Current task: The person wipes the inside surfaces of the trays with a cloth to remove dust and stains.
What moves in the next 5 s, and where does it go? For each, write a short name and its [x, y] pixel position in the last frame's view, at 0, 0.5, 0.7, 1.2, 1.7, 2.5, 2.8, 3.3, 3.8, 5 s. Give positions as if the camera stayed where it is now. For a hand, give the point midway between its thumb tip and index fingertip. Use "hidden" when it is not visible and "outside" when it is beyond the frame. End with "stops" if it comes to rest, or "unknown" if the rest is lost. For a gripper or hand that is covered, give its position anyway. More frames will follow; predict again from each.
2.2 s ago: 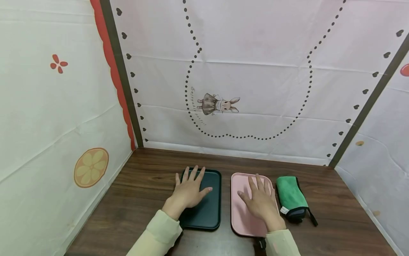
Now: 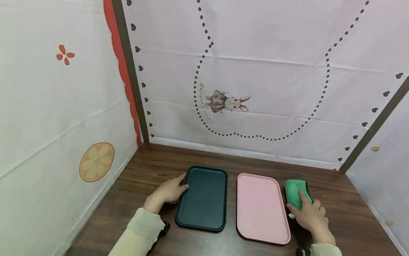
green cleaning cloth with black trim: [298, 199] [298, 198] [298, 197] [297, 195] [283, 190] [253, 191] [242, 192] [224, 198] [212, 203] [197, 211]
right hand: [285, 195] [287, 194] [288, 194] [288, 191] [275, 187] [244, 189] [233, 191] [216, 199] [205, 205] [190, 214]

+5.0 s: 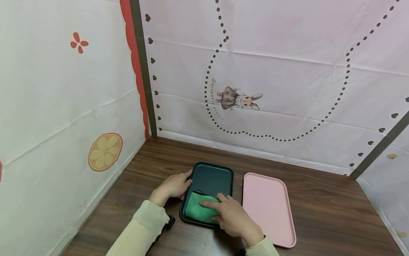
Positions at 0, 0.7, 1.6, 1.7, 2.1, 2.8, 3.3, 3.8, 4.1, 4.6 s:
green cleaning cloth with black trim: [203, 208] [202, 207] [204, 200] [205, 199] [206, 197] [208, 193] [209, 190] [208, 188] [209, 186] [209, 184]
right hand: [196, 211] [195, 209] [197, 201] [198, 201] [199, 197] [201, 193] [202, 189] [202, 187] [202, 185] [203, 183]

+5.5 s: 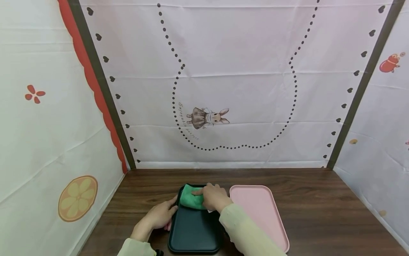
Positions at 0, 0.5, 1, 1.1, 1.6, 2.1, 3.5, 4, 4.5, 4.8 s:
green cleaning cloth with black trim: [194, 198] [194, 195] [194, 194] [194, 194] [193, 195] [193, 196] [191, 206] [190, 211] [189, 214] [188, 217]
right hand: [190, 197] [191, 194] [190, 193] [190, 194] [189, 195] [189, 197] [185, 206] [184, 211] [183, 215] [183, 217]

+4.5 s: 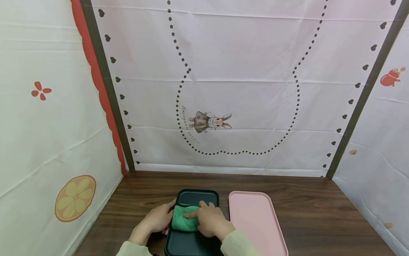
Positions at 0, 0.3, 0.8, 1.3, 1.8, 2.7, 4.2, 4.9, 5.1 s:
green cleaning cloth with black trim: [188, 218] [187, 220] [187, 225] [186, 230] [185, 233] [186, 230] [189, 221] [192, 216] [193, 214]
right hand: [182, 219] [182, 221] [182, 225] [180, 231] [180, 234] [179, 234] [180, 226] [183, 220] [184, 218]

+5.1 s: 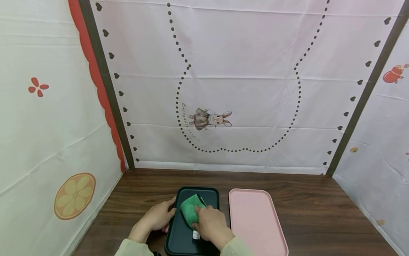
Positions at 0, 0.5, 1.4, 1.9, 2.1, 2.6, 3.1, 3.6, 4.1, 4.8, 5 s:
green cleaning cloth with black trim: [194, 212] [197, 207] [207, 200] [207, 200] [207, 200] [205, 200] [204, 199] [202, 198] [197, 197] [192, 198] [190, 198]
right hand: [185, 216] [188, 210] [197, 203] [196, 204] [196, 202] [194, 201] [192, 202] [190, 202] [185, 201] [180, 201] [179, 202]

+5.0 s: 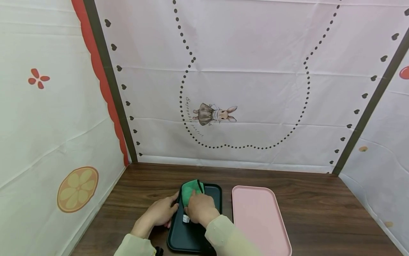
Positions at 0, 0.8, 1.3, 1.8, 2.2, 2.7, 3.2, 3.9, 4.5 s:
green cleaning cloth with black trim: [192, 195] [191, 199] [191, 203] [193, 204] [196, 206] [200, 208] [203, 211] stops
right hand: [181, 198] [180, 203] [181, 208] [183, 210] [185, 211] [189, 212] [191, 215] stops

